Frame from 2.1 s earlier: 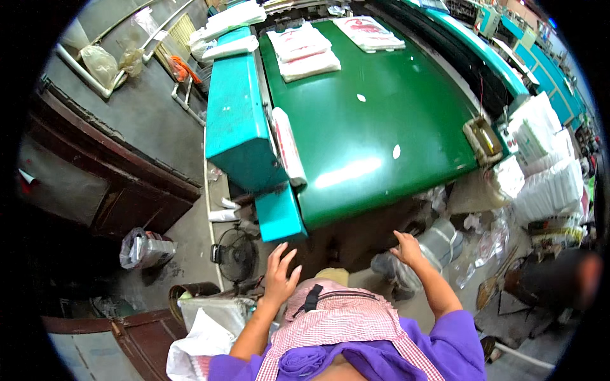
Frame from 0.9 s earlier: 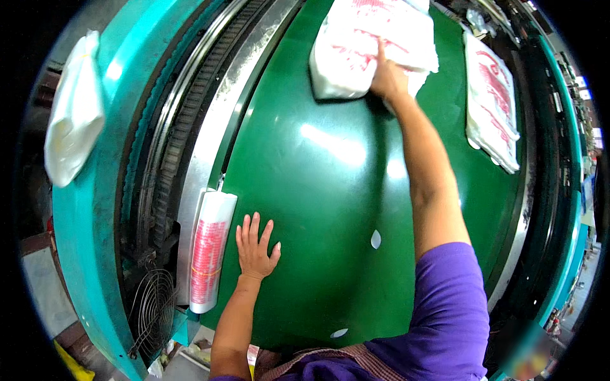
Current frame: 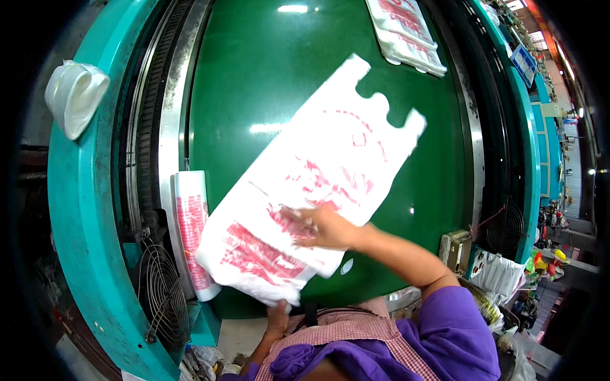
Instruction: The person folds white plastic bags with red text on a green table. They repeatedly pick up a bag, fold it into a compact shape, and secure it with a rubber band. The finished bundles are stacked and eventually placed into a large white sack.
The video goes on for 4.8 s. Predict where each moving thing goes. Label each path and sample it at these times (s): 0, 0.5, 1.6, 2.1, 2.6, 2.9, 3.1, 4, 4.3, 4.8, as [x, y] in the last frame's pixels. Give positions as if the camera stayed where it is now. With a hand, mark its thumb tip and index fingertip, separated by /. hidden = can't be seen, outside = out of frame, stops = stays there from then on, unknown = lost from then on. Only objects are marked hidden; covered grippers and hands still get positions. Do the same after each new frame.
stack of white printed plastic bags: [310, 181] [308, 207] [369, 218] [365, 276] [357, 274] [359, 280] [352, 270] [351, 265] [349, 250] [352, 287]
left hand: [282, 299]/[277, 285] [279, 263]/[268, 250] [305, 256]/[305, 242] [291, 311]/[288, 292] [299, 306]/[300, 304] [305, 295]/[305, 289] [335, 260]/[330, 253] [326, 278]/[341, 267] [318, 269]/[327, 258] [327, 292]/[336, 287]
right hand: [298, 252]/[283, 209] [331, 183]/[328, 161] [390, 232]/[400, 212] [384, 292]/[387, 276] [388, 281]/[377, 281] [388, 283]/[384, 283] [369, 268]/[366, 261] [347, 275]/[351, 254] [383, 269]/[366, 261] [378, 266]/[364, 270]

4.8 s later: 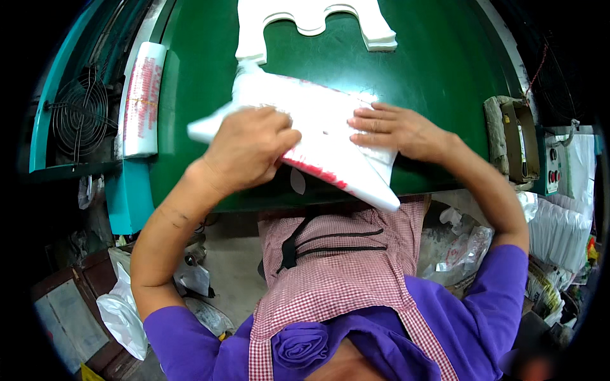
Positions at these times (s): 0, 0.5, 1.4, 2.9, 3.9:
stack of white printed plastic bags: [310, 133] [318, 148] [298, 168] [200, 106] [172, 95]
stack of white printed plastic bags: [310, 11] [310, 11] [310, 11] [310, 11] [321, 102]
bunch of yellow rubber bands: hidden hidden [510, 76] [459, 57] [459, 57]
yellow rubber band: hidden hidden hidden [200, 109] [169, 94]
left hand: [273, 154]/[286, 141] [281, 197]/[294, 172] [294, 178]/[289, 155] [171, 110]/[166, 101] [251, 199]/[267, 188]
right hand: [383, 138]/[354, 138] [372, 188]/[371, 157] [516, 69]/[513, 72] [313, 82]/[307, 72] [412, 195]/[399, 166]

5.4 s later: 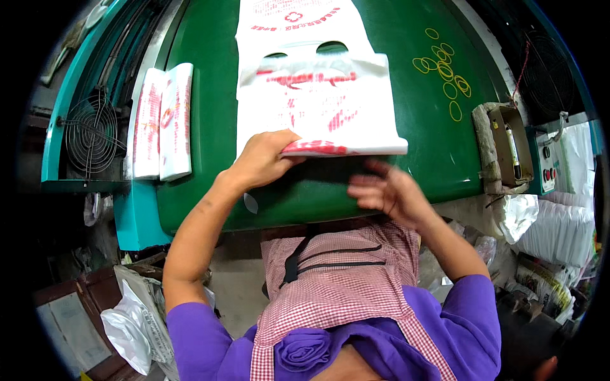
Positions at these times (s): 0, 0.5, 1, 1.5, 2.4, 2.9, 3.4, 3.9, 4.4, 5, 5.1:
stack of white printed plastic bags: [175, 121] [175, 121] [175, 121] [175, 121] [175, 121] [174, 108] [152, 108] stops
stack of white printed plastic bags: [319, 107] [314, 162] [325, 185] [336, 190] [282, 166] [212, 113] [173, 91] [174, 103] stops
stack of white printed plastic bags: [297, 21] [297, 21] [297, 21] [297, 21] [297, 21] [297, 21] [296, 20] [304, 105] [309, 106] stops
bunch of yellow rubber bands: [444, 69] [444, 69] [444, 69] [444, 69] [444, 69] [444, 69] [444, 69] [444, 69] [406, 12] stops
yellow rubber band: [456, 111] [456, 111] [456, 111] [457, 113] [304, 190] hidden hidden hidden hidden hidden hidden
left hand: [289, 167]/[302, 150] [280, 182]/[299, 167] [292, 219]/[310, 191] [328, 201]/[321, 173] [268, 165]/[256, 143] [184, 153]/[168, 129] [181, 124]/[175, 109] [261, 237]/[281, 195] [258, 197]/[276, 185] [259, 211]/[266, 199] [259, 211]/[267, 199]
right hand: [388, 168]/[364, 159] [384, 172]/[357, 170] [380, 220]/[374, 189] [449, 119]/[454, 114] [355, 226]/[345, 212] [199, 124]/[215, 84] [268, 57]/[271, 51] [418, 132]/[432, 100] [381, 40]/[384, 19] [466, 123]/[470, 108] [469, 109]/[469, 105]

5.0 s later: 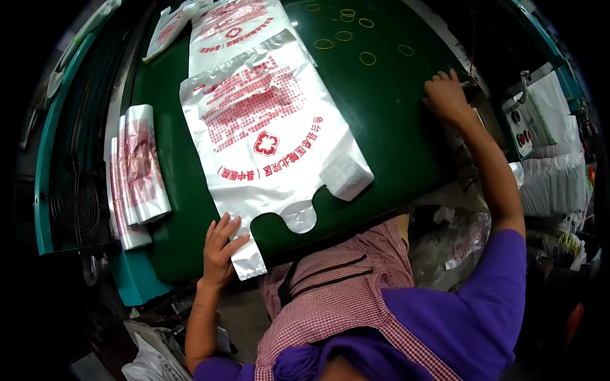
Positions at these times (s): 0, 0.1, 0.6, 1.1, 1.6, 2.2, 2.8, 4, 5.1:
stack of white printed plastic bags: [267, 138] [267, 137] [269, 141] [265, 133] [263, 134] [272, 134] [278, 202] [292, 205] [156, 160]
yellow rubber band: [368, 59] [368, 59] [368, 59] [368, 59] [368, 59] [368, 59] [368, 59] [356, 69] hidden
left hand: [244, 249]/[248, 236] [245, 248]/[248, 236] [248, 252]/[250, 238] [254, 182]/[253, 180] [271, 216]/[288, 196] [254, 194]/[261, 170] [249, 231]/[259, 217] [285, 222]/[277, 199] [186, 183]/[173, 161]
right hand: [427, 112]/[427, 96] [428, 96]/[427, 92] [389, 189]/[363, 142] [361, 173]/[350, 170] [295, 166]/[287, 140] [293, 219]/[279, 183] [342, 196]/[316, 201] [357, 68]/[360, 67] [186, 182]/[174, 144]

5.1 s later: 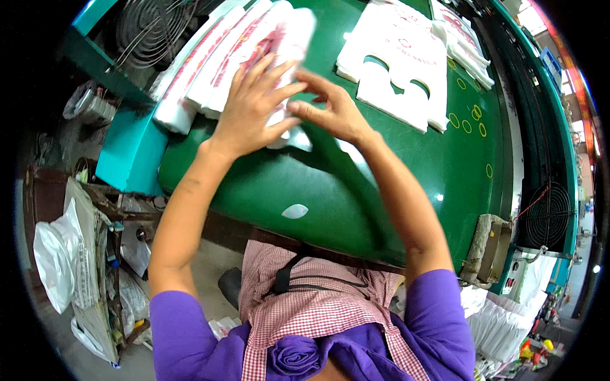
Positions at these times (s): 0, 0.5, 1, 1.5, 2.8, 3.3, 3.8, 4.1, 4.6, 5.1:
stack of white printed plastic bags: [281, 67] [271, 65] [269, 60] stops
stack of white printed plastic bags: [400, 43] [400, 43] [391, 76] [388, 117] [371, 144] [388, 157] [381, 158] [382, 150] [381, 144] [363, 206]
white plastic offcut: [393, 98] [399, 89] [388, 115] [374, 183] [473, 316] hidden hidden hidden hidden hidden
left hand: [288, 114]/[300, 86] [254, 100]/[266, 84] [250, 98]/[263, 80] [331, 161]/[347, 140] [272, 207]/[284, 206] [289, 199]/[299, 197] [323, 240]/[352, 231] [364, 175]/[361, 167] [345, 177]/[365, 167] [334, 209]/[349, 200]
right hand: [292, 114]/[302, 71] [424, 90]/[417, 78] [403, 115]/[397, 103] [392, 172]/[383, 154] [463, 306]/[480, 308] [405, 261]/[403, 251] [362, 218]/[368, 201] [388, 207]/[400, 173] [387, 248]/[383, 221] [399, 231]/[383, 221]

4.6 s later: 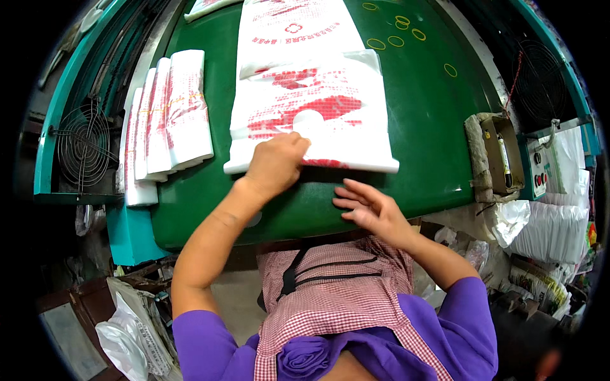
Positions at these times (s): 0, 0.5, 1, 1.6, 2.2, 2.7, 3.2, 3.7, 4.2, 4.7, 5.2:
stack of white printed plastic bags: [310, 114] [310, 183] [320, 191] [328, 183] [300, 129] [261, 162] [193, 99] [206, 90] stops
stack of white printed plastic bags: [295, 27] [295, 27] [295, 27] [295, 27] [295, 27] [295, 27] [295, 27] [294, 105] [306, 115] [304, 122] [298, 102]
yellow rubber band: [376, 44] [376, 44] [376, 44] [380, 43] [317, 130] [302, 201] [192, 93] [205, 80] stops
left hand: [290, 163]/[304, 144] [285, 199]/[293, 184] [296, 221]/[317, 199] [321, 192]/[314, 159] [253, 141]/[269, 125] [237, 160]/[229, 146] [208, 140]/[205, 122] [274, 230]/[276, 196] [264, 189]/[263, 177] [294, 225]/[318, 206] [294, 123]/[292, 101]
right hand: [352, 212]/[343, 185] [368, 187]/[339, 185] [365, 234]/[349, 192] [370, 48]/[376, 39] [335, 123]/[330, 112] [330, 251]/[303, 249] [231, 84]/[233, 73] [323, 168]/[318, 146] [408, 194]/[391, 181] [318, 178]/[327, 168] [319, 165]/[320, 123]

